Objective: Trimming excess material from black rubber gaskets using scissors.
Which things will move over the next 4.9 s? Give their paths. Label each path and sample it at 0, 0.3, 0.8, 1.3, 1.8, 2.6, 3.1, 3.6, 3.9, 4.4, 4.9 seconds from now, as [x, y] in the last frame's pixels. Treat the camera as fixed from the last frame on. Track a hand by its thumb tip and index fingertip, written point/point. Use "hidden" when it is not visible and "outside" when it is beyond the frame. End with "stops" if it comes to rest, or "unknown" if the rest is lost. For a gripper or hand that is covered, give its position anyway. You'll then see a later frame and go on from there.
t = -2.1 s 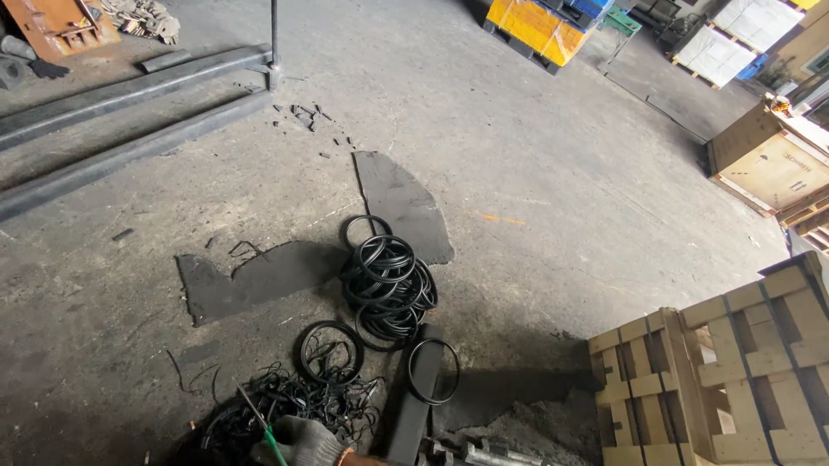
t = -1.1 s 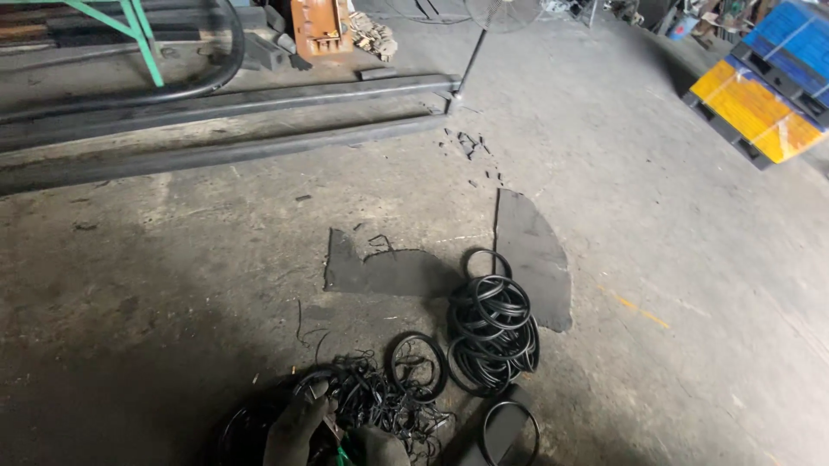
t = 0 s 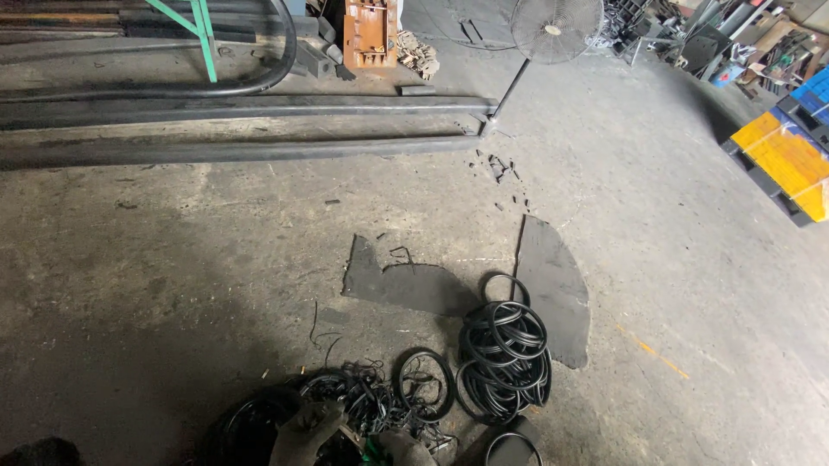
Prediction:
green-handled scissors: [360, 444] [350, 439] [353, 451] [350, 434] [377, 402] [347, 444] [328, 465] outside outside outside [464, 422]
left hand: [335, 417]/[336, 410] [335, 410]/[334, 419] [341, 418]/[344, 420] [344, 400]/[348, 411] [376, 368]/[377, 377] [313, 434]/[311, 427] [315, 436]/[320, 428] [306, 463]/[315, 451] outside outside outside
right hand: [388, 447]/[382, 441] [367, 465]/[370, 443] outside/[366, 465] [354, 454]/[362, 451] [381, 415]/[382, 419] [403, 424]/[411, 431] unknown

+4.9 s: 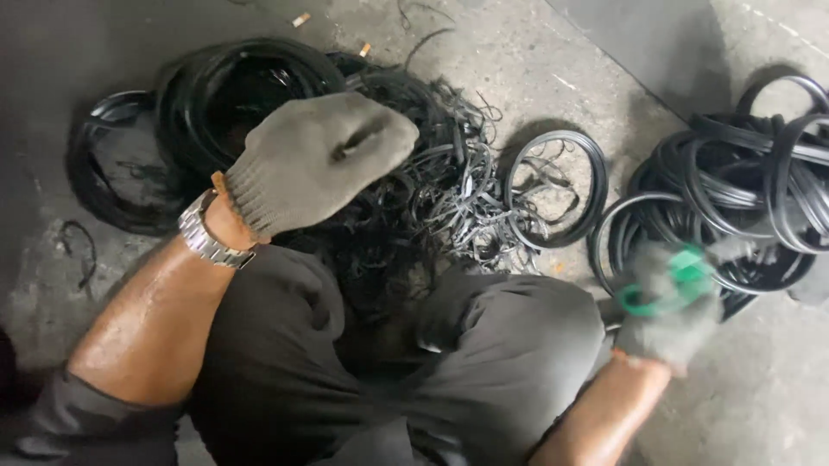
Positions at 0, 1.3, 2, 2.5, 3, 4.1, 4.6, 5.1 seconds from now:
green-handled scissors: [706, 259] [673, 165] [633, 186] [465, 169] [428, 183] [419, 218] [414, 226] [411, 221]
black rubber ring gasket: [554, 189] [590, 178] [515, 185] [445, 89] [417, 66] [406, 85] [400, 86] [400, 91]
left hand: [406, 141]/[399, 133] [419, 185]/[404, 174] [489, 207]/[506, 168] [375, 29]/[398, 38] [306, 25]/outside outside outside [253, 3]/[319, 4]
right hand: [647, 258]/[658, 255] [651, 194]/[663, 183] [618, 182]/[625, 135] [468, 222]/[482, 189] [434, 236]/[447, 200] [416, 266]/[448, 236] [414, 274]/[447, 242] [403, 265]/[438, 242]

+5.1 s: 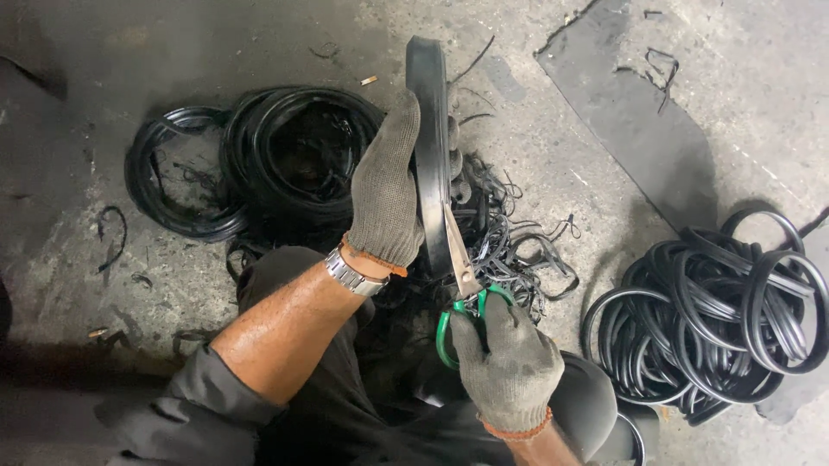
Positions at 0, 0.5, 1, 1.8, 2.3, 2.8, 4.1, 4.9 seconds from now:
green-handled scissors: [466, 277] [473, 270] [522, 259] [480, 270] [477, 271] [483, 267] [565, 240] [483, 261]
black rubber ring gasket: [431, 158] [447, 165] [467, 192] [445, 155] [442, 150] [453, 155] [479, 199] [422, 146]
left hand: [409, 108]/[439, 110] [431, 131]/[461, 139] [461, 169]/[484, 178] [431, 108]/[460, 112] [431, 109]/[445, 97] [453, 156]/[449, 124] [483, 191]/[488, 188] [406, 85]/[441, 100]
right hand: [455, 312]/[488, 297] [460, 306]/[492, 295] [512, 295]/[529, 280] [469, 312]/[503, 287] [467, 312]/[498, 289] [468, 305]/[501, 297] [559, 270]/[567, 257] [479, 304]/[502, 282]

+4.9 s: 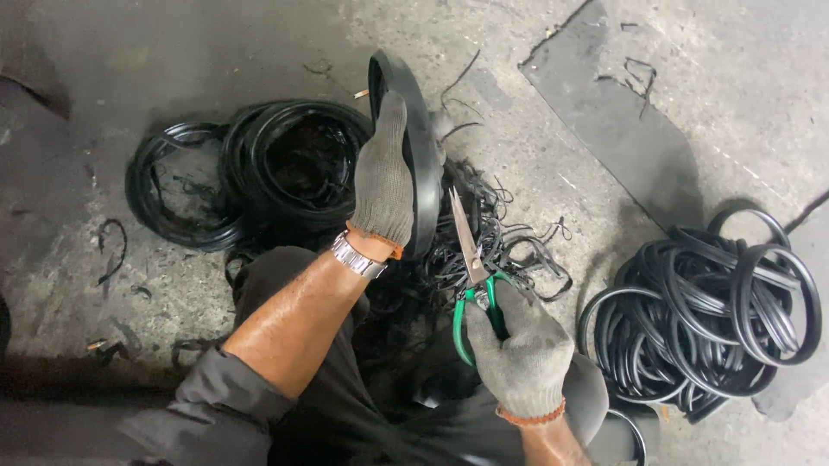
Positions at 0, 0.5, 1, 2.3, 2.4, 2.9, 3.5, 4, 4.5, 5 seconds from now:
green-handled scissors: [474, 264] [460, 272] [463, 268] [496, 251] [504, 248] [480, 269] [452, 273] [451, 271] [450, 269] [461, 257]
black rubber ring gasket: [412, 155] [412, 166] [418, 159] [446, 167] [452, 176] [429, 181] [405, 155] [410, 151] [413, 152] [431, 159]
left hand: [394, 99]/[429, 112] [379, 89]/[414, 118] [390, 99]/[430, 122] [463, 165]/[465, 150] [467, 170]/[469, 160] [416, 110]/[444, 120] [385, 95]/[412, 110] [394, 102]/[420, 120] [399, 113]/[418, 114] [422, 133]/[447, 137]
right hand: [471, 306]/[492, 283] [455, 314]/[485, 288] [451, 306]/[486, 290] [481, 288]/[503, 284] [494, 284]/[511, 274] [477, 310]/[497, 288] [445, 312]/[476, 293] [439, 308]/[473, 292] [439, 306]/[472, 290] [449, 297]/[477, 287]

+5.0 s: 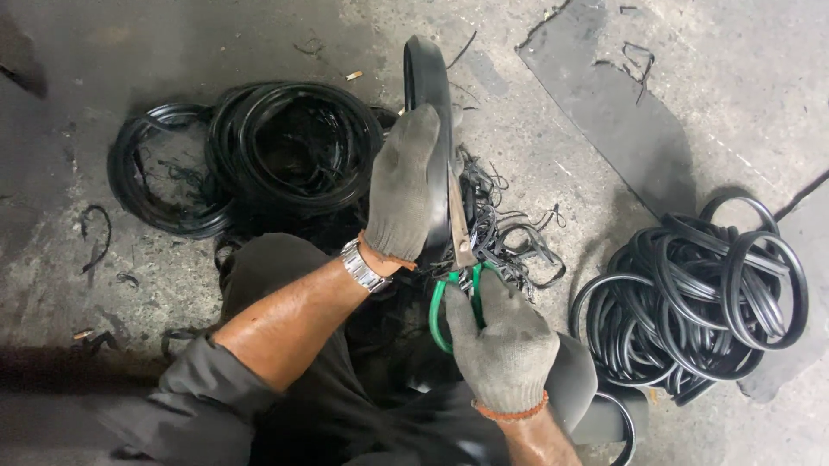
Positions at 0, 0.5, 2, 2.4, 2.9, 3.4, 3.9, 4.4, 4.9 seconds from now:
green-handled scissors: [462, 246] [477, 243] [488, 252] [450, 263] [448, 258] [449, 251] [469, 239] [504, 240] [502, 209]
black rubber ring gasket: [433, 145] [445, 148] [434, 144] [405, 129] [408, 136] [417, 139] [433, 156] [457, 187] [466, 184]
left hand: [425, 117]/[449, 122] [454, 157]/[463, 149] [423, 88]/[445, 102] [376, 76]/[405, 84] [379, 82]/[419, 96] [403, 106]/[425, 105] [440, 147]/[457, 156] [467, 180]/[473, 186] [472, 188]/[480, 189]
right hand: [451, 287]/[479, 277] [468, 286]/[486, 275] [486, 296]/[500, 273] [447, 305]/[474, 278] [438, 296]/[470, 279] [441, 290]/[467, 279] [460, 280]/[478, 281] [513, 268]/[514, 261] [475, 261]/[489, 245]

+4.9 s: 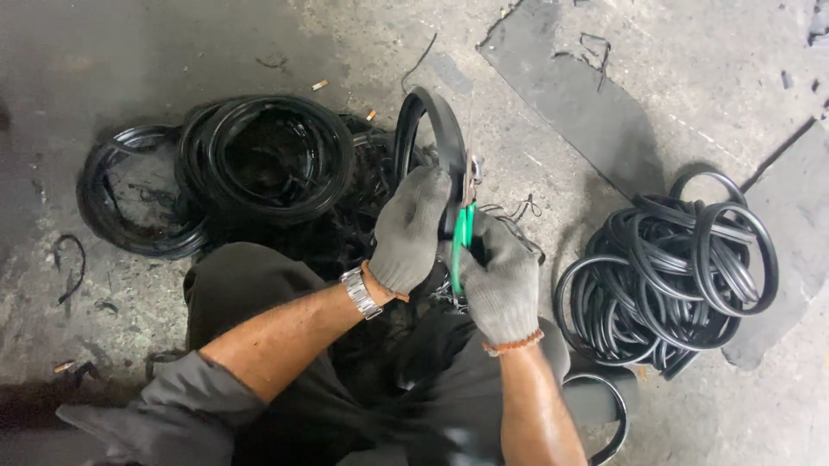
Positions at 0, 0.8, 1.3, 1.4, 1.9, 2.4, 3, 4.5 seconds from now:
green-handled scissors: [468, 197] [428, 240] [413, 252] [410, 251] [408, 248] [417, 235] [453, 210] [427, 211]
black rubber ring gasket: [430, 175] [359, 114] [343, 120] [344, 120] [353, 125] [372, 135] [411, 157] [409, 154]
left hand: [436, 178]/[446, 179] [334, 72]/[340, 54] [296, 63]/[327, 64] [300, 63]/[337, 72] [308, 75]/[334, 69] [342, 91]/[384, 106] [415, 151]/[435, 156] [387, 105]/[423, 123]
right hand: [446, 250]/[459, 233] [435, 280]/[440, 255] [415, 291]/[420, 263] [411, 289]/[423, 261] [405, 285]/[429, 263] [414, 277]/[430, 257] [449, 250]/[461, 240] [424, 260]/[441, 233]

